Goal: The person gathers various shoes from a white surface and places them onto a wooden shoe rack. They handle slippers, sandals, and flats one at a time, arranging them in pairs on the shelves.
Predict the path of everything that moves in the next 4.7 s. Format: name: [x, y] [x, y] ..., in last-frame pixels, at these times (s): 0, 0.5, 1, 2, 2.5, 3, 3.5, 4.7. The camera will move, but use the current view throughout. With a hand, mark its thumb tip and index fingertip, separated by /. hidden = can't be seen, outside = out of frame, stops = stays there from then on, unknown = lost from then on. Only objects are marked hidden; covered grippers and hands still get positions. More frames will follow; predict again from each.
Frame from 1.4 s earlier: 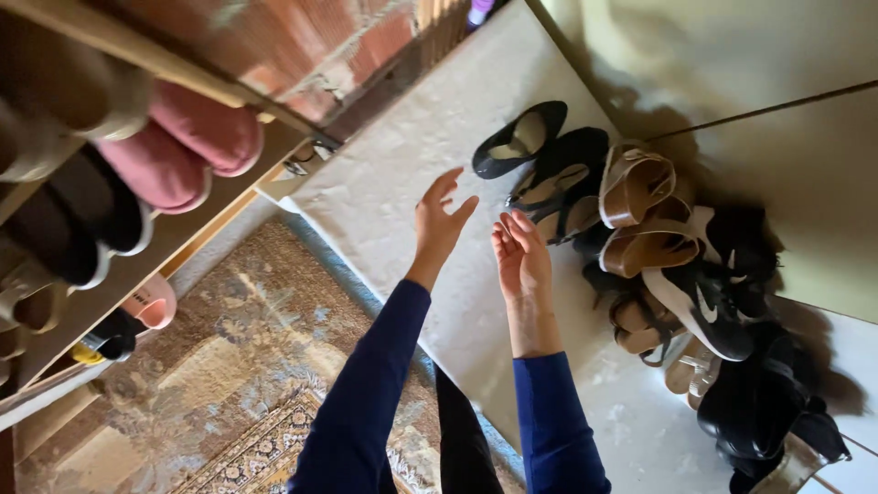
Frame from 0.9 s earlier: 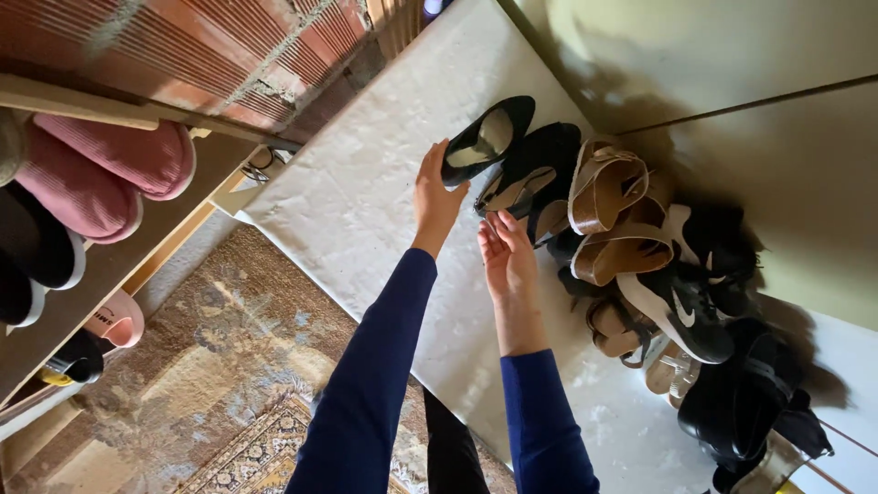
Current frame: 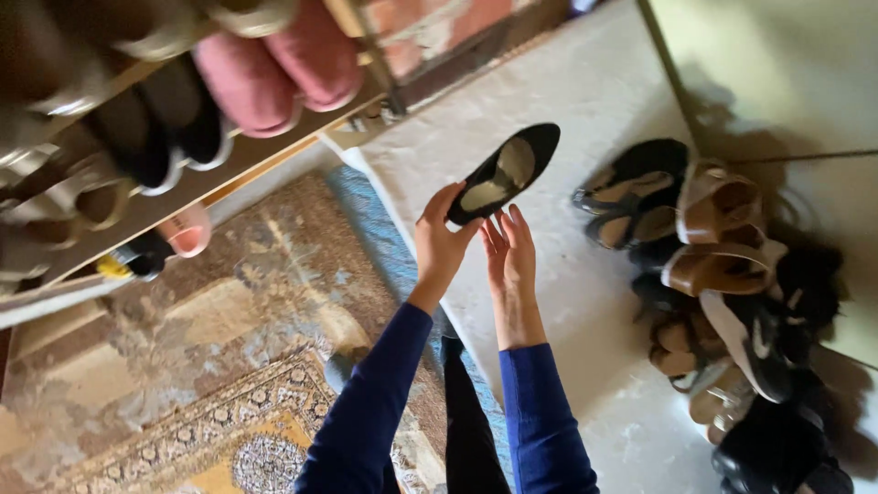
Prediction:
black pointed flat shoe: [505, 173] [313, 254] [52, 381] outside outside outside outside outside
left hand: [479, 221]/[461, 181] [323, 299]/[289, 267] [142, 401]/[87, 388] outside outside [5, 324]/outside [23, 348]/outside [245, 351]/[253, 333]
right hand: [505, 217]/[512, 206] [339, 281]/[363, 258] [140, 384]/[176, 332] [68, 386]/[54, 366] [88, 373]/[83, 351] [88, 371]/[68, 358] [80, 374]/[71, 353] [344, 351]/[348, 327]

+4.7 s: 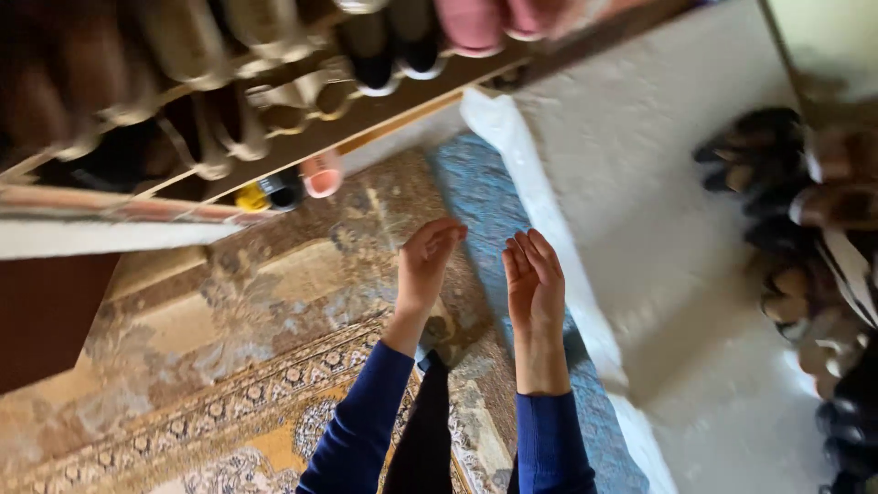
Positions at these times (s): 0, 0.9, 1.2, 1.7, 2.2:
left hand: [455, 232]/[458, 220] [770, 292]/[761, 279] [798, 270]/[785, 259] [803, 182]/[789, 180] [811, 168]/[796, 166]
right hand: [530, 252]/[531, 233] [783, 320]/[789, 308] [790, 298]/[782, 286] [799, 219]/[747, 217] [808, 220]/[747, 213]

